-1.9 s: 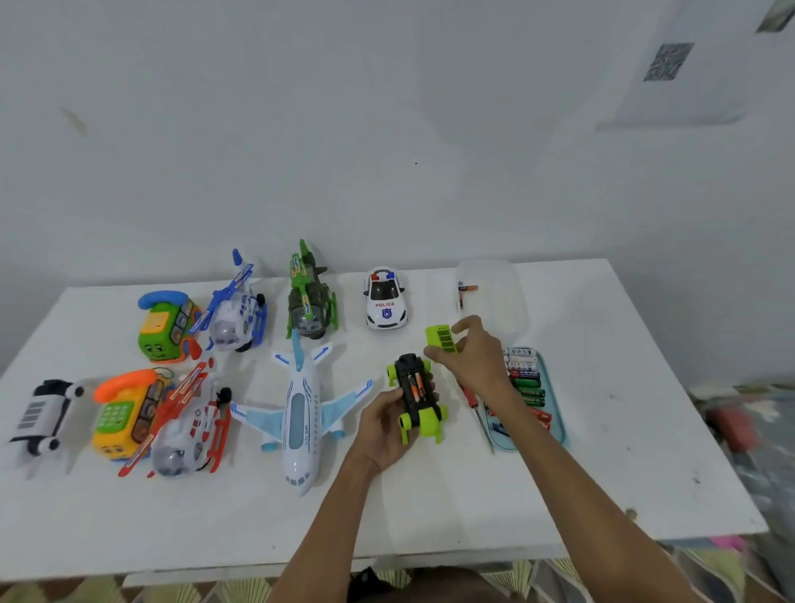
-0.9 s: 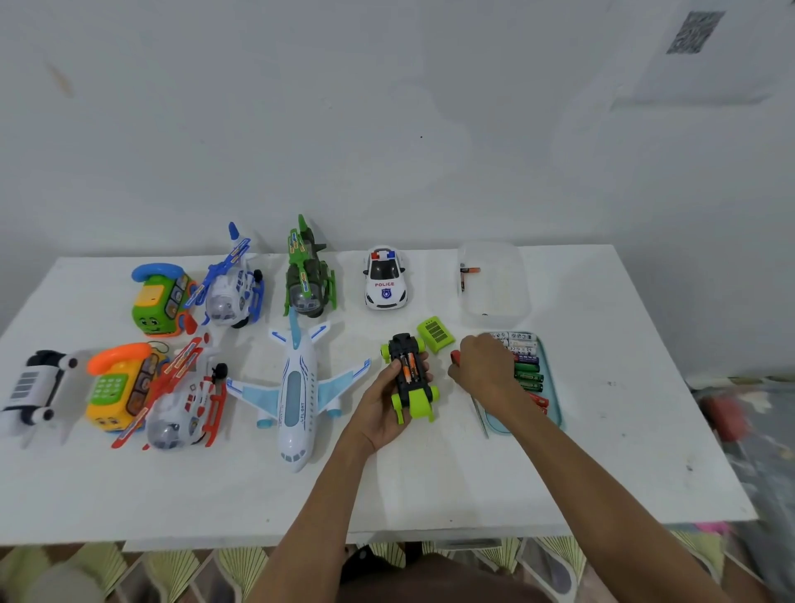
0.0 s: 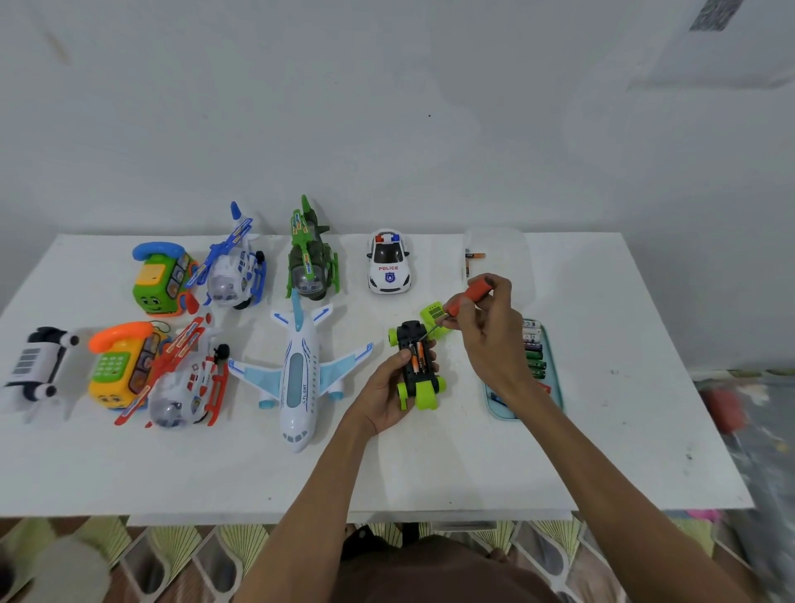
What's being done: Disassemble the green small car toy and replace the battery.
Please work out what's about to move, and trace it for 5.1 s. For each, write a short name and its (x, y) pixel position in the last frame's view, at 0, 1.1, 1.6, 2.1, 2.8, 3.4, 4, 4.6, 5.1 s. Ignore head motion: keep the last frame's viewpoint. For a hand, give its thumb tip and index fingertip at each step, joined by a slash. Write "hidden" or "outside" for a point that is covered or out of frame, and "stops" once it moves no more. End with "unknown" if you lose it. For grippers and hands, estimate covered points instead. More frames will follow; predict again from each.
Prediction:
green and black toy car: (417, 363) (415, 361) (413, 358) (419, 363) (435, 363) stops
red-handled screwdriver: (461, 302) (465, 279) (440, 337) (442, 333) (547, 330) (548, 395) (537, 400) (522, 323) (496, 342)
orange and black battery: (421, 356) (419, 352) (418, 348) (424, 355) (470, 379) (507, 400) hidden hidden hidden
orange and black battery: (414, 357) (411, 354) (409, 351) (416, 356) (430, 357) stops
left hand: (422, 354)/(438, 349) (420, 351)/(434, 347) (402, 348)/(425, 347) (406, 350)/(430, 352) (436, 350)/(446, 346) (439, 353)/(451, 349) (438, 354)/(450, 350) (441, 356)/(457, 352) (439, 350)/(451, 351)
right hand: (466, 298)/(470, 287) (473, 260)/(465, 267) (429, 341)/(414, 332) (417, 343)/(426, 337) (506, 346)/(515, 345) (515, 407)/(531, 408) (516, 408)/(533, 412) (520, 298)/(519, 312) (475, 333)/(485, 336)

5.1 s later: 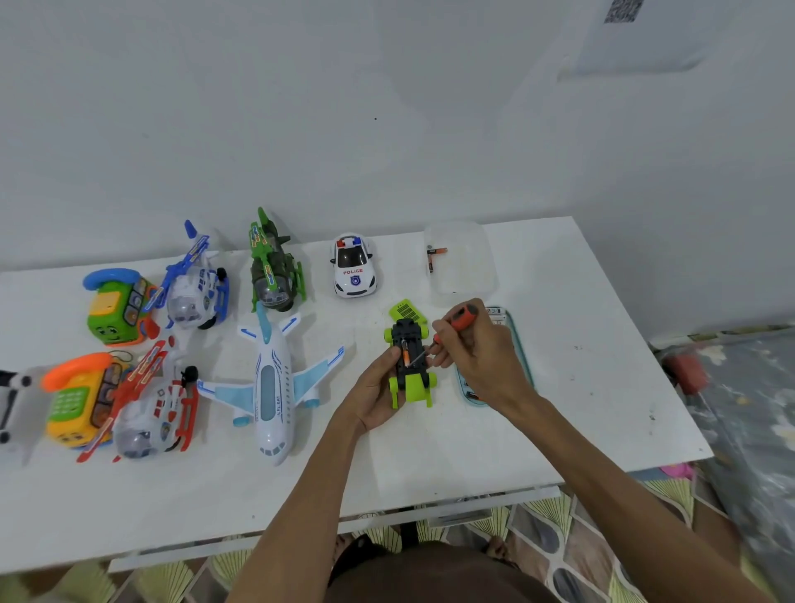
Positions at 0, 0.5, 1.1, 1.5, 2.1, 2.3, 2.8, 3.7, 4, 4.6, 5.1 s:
green and black toy car: (411, 361) (406, 362) (405, 360) (408, 359) (408, 359) (402, 358) (400, 356) (404, 349) (405, 349) (406, 352) (400, 349)
red-handled screwdriver: (452, 328) (454, 339) (423, 342) (486, 363) (464, 360) (451, 337) (441, 347) stops
orange and black battery: (430, 262) (430, 262) (430, 262) (430, 262) (430, 262) (430, 262) (430, 262) (432, 265) (445, 263) (407, 323) (402, 334)
left hand: (409, 345)/(422, 346) (408, 351)/(422, 346) (409, 350)/(412, 341) (408, 348)/(416, 343) (407, 348)/(417, 343) (402, 347)/(415, 340) (399, 346)/(417, 338) (402, 339)/(420, 339) (404, 340)/(420, 341) (390, 347)/(413, 345) (385, 345)/(410, 341)
right hand: (438, 324)/(448, 326) (436, 336)/(445, 334) (407, 356)/(435, 361) (483, 383)/(503, 375) (458, 359)/(473, 366) (448, 342)/(458, 346) (442, 311)/(447, 319) (435, 275)/(431, 258) (447, 270)/(446, 267) (405, 326)/(407, 320) (406, 322)/(407, 330)

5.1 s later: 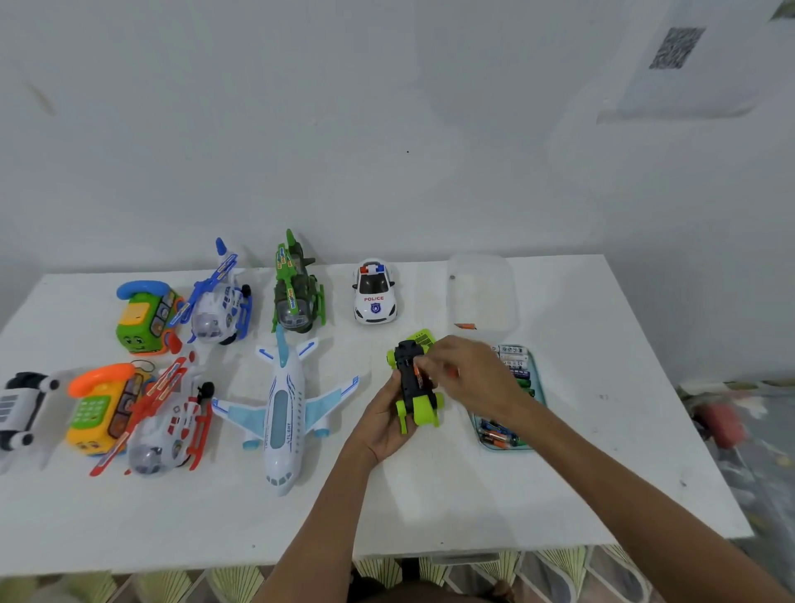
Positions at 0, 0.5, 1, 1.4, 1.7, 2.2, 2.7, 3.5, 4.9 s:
green and black toy car: (415, 383) (417, 383) (418, 382) (420, 385) (419, 386) (419, 387) (421, 389) (395, 387) (415, 380)
green battery cover: (422, 337) (422, 337) (422, 337) (422, 337) (422, 337) (422, 337) (422, 337) (419, 349) (419, 372)
orange and black battery: (419, 372) (419, 372) (421, 372) (422, 375) hidden hidden hidden (395, 379) hidden
orange and black battery: (466, 326) (467, 323) (463, 295) (425, 345) (418, 366) (414, 378) (417, 385) (388, 382) hidden
left hand: (401, 377)/(426, 375) (401, 377)/(429, 376) (403, 377)/(430, 377) (404, 377)/(431, 378) (413, 376)/(431, 377) (415, 375)/(433, 376) (406, 379)/(430, 378) (393, 369)/(418, 362) (411, 381)/(409, 357)
right hand: (423, 359)/(424, 366) (471, 326)/(462, 328) (467, 297)/(456, 294) (421, 353)/(418, 346) (427, 371)/(412, 352) (418, 379)/(422, 376) (411, 383)/(425, 376) (415, 364)/(430, 348) (422, 390)/(427, 377)

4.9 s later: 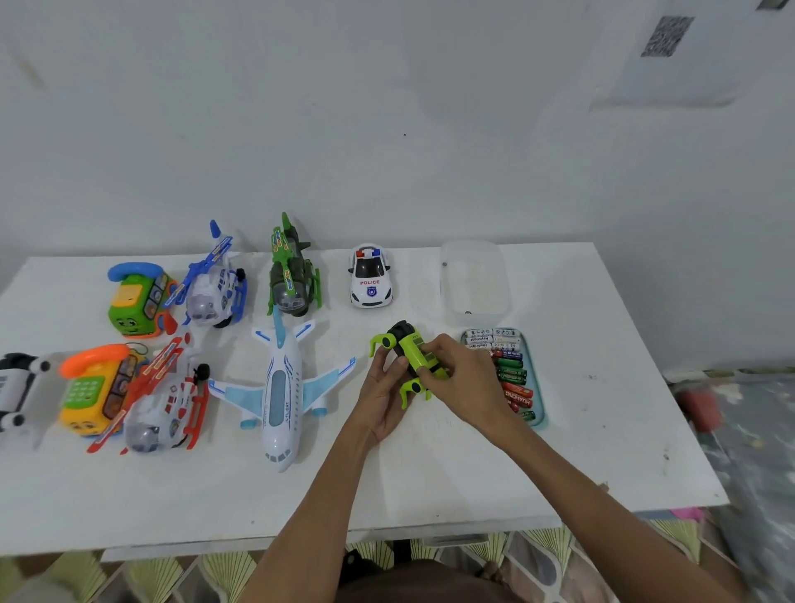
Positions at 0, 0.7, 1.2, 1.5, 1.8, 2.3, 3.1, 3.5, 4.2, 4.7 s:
green and black toy car: (411, 361) (417, 353) (423, 344) (422, 342) (425, 341) (406, 332) (96, 251) (75, 280) (120, 304) (114, 304)
green battery cover: (416, 352) (420, 346) (425, 340) (423, 338) (426, 337) (400, 324) (42, 238) (23, 268) (84, 296) (81, 296)
left hand: (408, 361)/(406, 339) (417, 346)/(422, 337) (418, 325)/(432, 332) (416, 323)/(423, 328) (422, 330)/(427, 322) (397, 318)/(399, 306) (13, 242)/(37, 236) outside/(18, 260) (40, 282)/(60, 291) (47, 301)/(65, 309)
right hand: (419, 369)/(424, 356) (425, 338)/(423, 339) (425, 331)/(418, 335) (424, 327)/(418, 330) (428, 324)/(420, 329) (400, 314)/(403, 305) (32, 238)/(30, 232) (8, 262)/(20, 257) (59, 280)/(102, 274) (48, 299)/(92, 293)

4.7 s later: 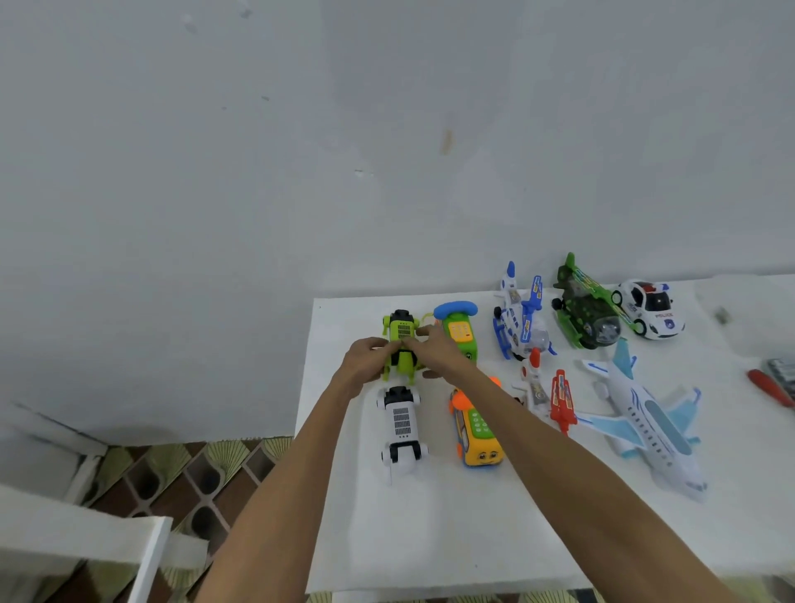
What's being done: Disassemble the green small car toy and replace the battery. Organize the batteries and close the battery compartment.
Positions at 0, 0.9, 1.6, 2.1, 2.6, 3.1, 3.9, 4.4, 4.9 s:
green and black toy car: (402, 341) (401, 336) (382, 332) stops
bunch of white batteries: hidden hidden (779, 367) (779, 367) (779, 367) (787, 374) (794, 368) outside (764, 333)
left hand: (400, 338)/(393, 346) (390, 318)/(385, 308) (665, 364)/(665, 354) outside outside outside/(794, 372) outside/(788, 364) outside/(787, 359) (776, 330)/(753, 327)
right hand: (406, 336)/(418, 330) (412, 317)/(421, 314) (689, 365)/(678, 361) outside outside outside outside outside outside/(774, 318)

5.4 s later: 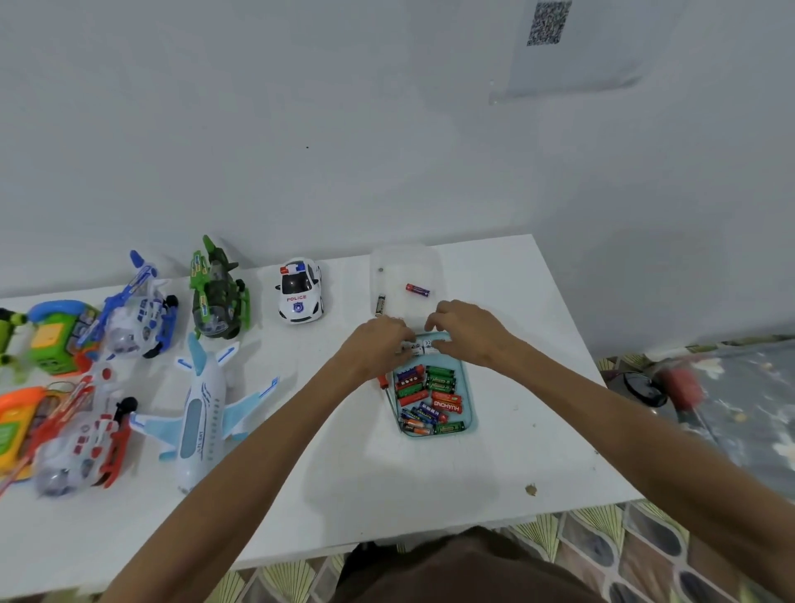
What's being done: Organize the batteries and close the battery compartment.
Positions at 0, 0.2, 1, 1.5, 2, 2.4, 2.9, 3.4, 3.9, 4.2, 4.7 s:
white batteries: (411, 344) (411, 350) (408, 319) (397, 308) stops
white batteries: (436, 337) (434, 345) (443, 298) (409, 303) (416, 311) stops
bunch of green batteries: (440, 378) (440, 378) (440, 378) (440, 378) (440, 378) (440, 372) (437, 360) (434, 350) (431, 339) (440, 309) (414, 278)
bunch of mixed-colour batteries: (410, 380) (410, 380) (410, 380) (410, 380) (410, 380) (412, 376) (414, 365) (416, 355) (418, 345) (402, 347) (389, 258)
left hand: (411, 354)/(410, 344) (409, 355)/(407, 344) (400, 320)/(403, 318) (394, 304)/(388, 303) (405, 340)/(406, 338) (421, 395)/(411, 366) (418, 390)/(417, 362) (407, 364)/(421, 343) (396, 370)/(418, 351) (382, 381)/(405, 354) (365, 279)/(385, 259)
right hand: (434, 340)/(429, 325) (440, 354)/(430, 335) (442, 301)/(436, 297) (408, 308)/(408, 292) (427, 348)/(425, 340) (438, 385)/(434, 357) (446, 363)/(436, 353) (461, 382)/(450, 365) (448, 354)/(433, 339) (436, 318)/(438, 304) (419, 284)/(420, 274)

